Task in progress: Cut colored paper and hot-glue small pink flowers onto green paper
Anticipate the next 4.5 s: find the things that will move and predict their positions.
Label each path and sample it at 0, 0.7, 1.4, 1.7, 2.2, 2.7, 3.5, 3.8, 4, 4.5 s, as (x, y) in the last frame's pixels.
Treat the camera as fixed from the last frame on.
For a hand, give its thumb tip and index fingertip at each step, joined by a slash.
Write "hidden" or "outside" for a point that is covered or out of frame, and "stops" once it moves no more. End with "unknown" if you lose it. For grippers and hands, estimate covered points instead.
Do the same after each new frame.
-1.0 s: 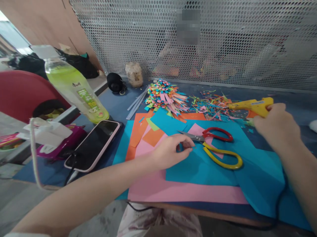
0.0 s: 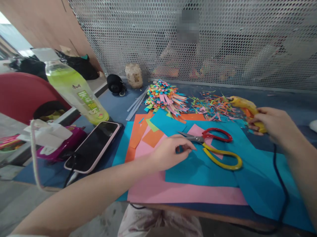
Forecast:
yellow hot glue gun: (248, 109) (222, 125) (204, 129) (204, 129) (204, 130) (213, 133) (224, 115) (220, 117) (218, 118) (215, 121)
small blue paper strip: hidden hidden (183, 132) (183, 131) (182, 130) (181, 129) (177, 121) stops
left hand: (189, 151)/(196, 151) (190, 138)/(187, 129) (187, 131)/(182, 132) (185, 130)/(182, 132) (182, 132)/(182, 133) (181, 127)/(180, 131) (175, 121)/(174, 125) (176, 123)/(175, 125) (178, 125)/(177, 126) (178, 124)/(177, 126)
right hand: (249, 120)/(248, 116) (221, 135)/(222, 129) (207, 143)/(208, 136) (207, 143)/(209, 136) (205, 144)/(210, 139) (210, 146)/(211, 139) (224, 131)/(230, 121) (222, 134)/(225, 125) (222, 135)/(225, 126) (220, 137)/(222, 127)

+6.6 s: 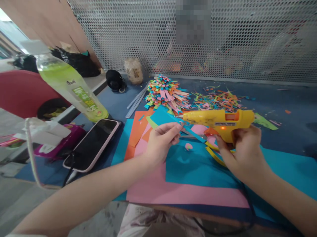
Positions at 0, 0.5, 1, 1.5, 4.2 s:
yellow hot glue gun: (223, 122) (222, 121) (222, 121) (228, 118) (296, 82)
small blue paper strip: (186, 128) (185, 128) (186, 132) (180, 125) hidden
left hand: (185, 124)/(181, 128) (183, 124)/(180, 129) (182, 123)/(177, 129) (176, 117)/(171, 122) (219, 102)/(219, 103)

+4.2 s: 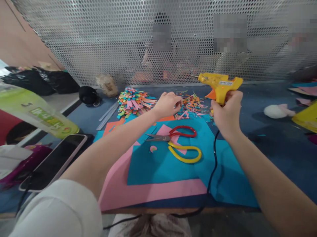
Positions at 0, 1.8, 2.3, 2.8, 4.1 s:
yellow hot glue gun: (220, 84) hidden (182, 108) (184, 107) (186, 115)
small blue paper strip: hidden hidden hidden (149, 135) (146, 129)
left hand: (178, 105)/(180, 106) (147, 152)/(154, 145) (152, 149)/(158, 146) (148, 141)/(149, 135) (145, 135)/(143, 128)

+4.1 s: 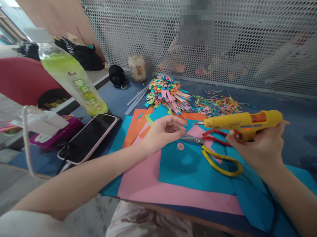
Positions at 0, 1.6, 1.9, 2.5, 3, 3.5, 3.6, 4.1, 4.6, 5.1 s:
yellow hot glue gun: (245, 123) hidden (249, 136) stops
small pink paper flower: (180, 146) (180, 146) (180, 146) (180, 146) (182, 151) (185, 155) (189, 152) (201, 142) (201, 144) (200, 146)
small blue paper strip: (189, 128) (191, 129) (192, 130) (191, 129) (190, 129) (191, 129) (191, 130) (192, 138) (193, 141) (194, 145)
left hand: (187, 134)/(185, 125) (189, 137)/(185, 128) (189, 137)/(186, 128) (190, 134)/(186, 127) (189, 134)/(186, 126) (187, 135)/(187, 129) (187, 135)/(187, 129) (188, 138)/(191, 135) (191, 141)/(192, 138) (193, 146)/(196, 140)

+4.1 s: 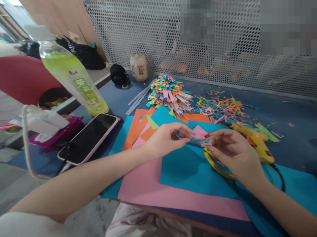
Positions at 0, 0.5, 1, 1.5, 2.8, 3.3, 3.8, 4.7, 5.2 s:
small pink paper flower: (204, 144) (204, 146) (202, 148) (201, 150) (200, 161) (201, 164) (205, 165) (202, 151) (201, 152)
small blue paper strip: (195, 140) (196, 143) (197, 147) (197, 148) (203, 167) (206, 173) (214, 174) (208, 153) (208, 154)
left hand: (190, 140)/(194, 137) (193, 143)/(195, 139) (196, 148)/(199, 143) (194, 148)/(199, 142) (202, 157)/(203, 146) (204, 164)/(204, 152) (205, 163)/(204, 149) (202, 152)/(200, 138) (200, 150)/(200, 140)
right hand: (207, 144)/(212, 137) (206, 145)/(211, 138) (205, 149)/(209, 140) (204, 151)/(207, 142) (206, 158)/(205, 158) (208, 160)/(206, 160) (210, 161)/(206, 155) (204, 153)/(205, 158) (204, 154)/(203, 160)

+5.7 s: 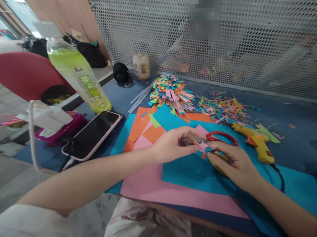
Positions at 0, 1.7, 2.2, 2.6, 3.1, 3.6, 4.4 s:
red and yellow handled scissors: (212, 144) (212, 145) (218, 146) (224, 147) (224, 147) (224, 147) (211, 145)
small pink paper flower: (204, 147) (181, 115) (179, 113) (187, 120) stops
left hand: (204, 149)/(205, 140) (184, 116)/(181, 110) (180, 114)/(178, 114) (187, 119)/(183, 121) (191, 123)/(188, 124) stops
right hand: (206, 152)/(205, 157) (215, 151)/(212, 136) unknown

